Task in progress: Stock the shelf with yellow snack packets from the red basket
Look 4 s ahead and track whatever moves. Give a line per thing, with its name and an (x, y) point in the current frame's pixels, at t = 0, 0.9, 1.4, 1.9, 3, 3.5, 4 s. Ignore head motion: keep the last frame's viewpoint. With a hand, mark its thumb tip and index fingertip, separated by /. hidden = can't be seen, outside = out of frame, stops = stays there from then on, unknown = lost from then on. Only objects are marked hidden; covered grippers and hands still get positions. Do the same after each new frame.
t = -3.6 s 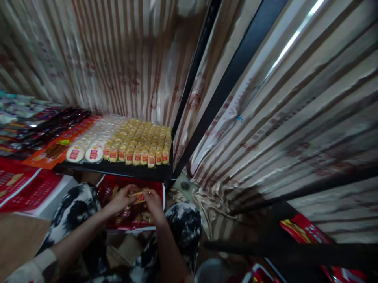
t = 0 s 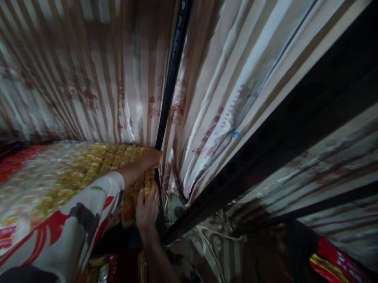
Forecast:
right hand: (144, 191)/(153, 180) (146, 194)/(152, 181) (144, 191)/(152, 180) (146, 189)/(156, 178) outside outside unknown

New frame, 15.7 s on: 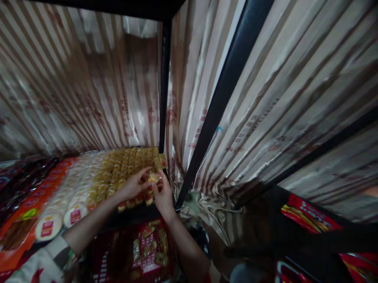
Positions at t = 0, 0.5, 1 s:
yellow snack packet with red label: (154, 178) (153, 160) (164, 160)
left hand: (151, 183)/(152, 170) (154, 163)/(150, 156) (163, 162)/(165, 155)

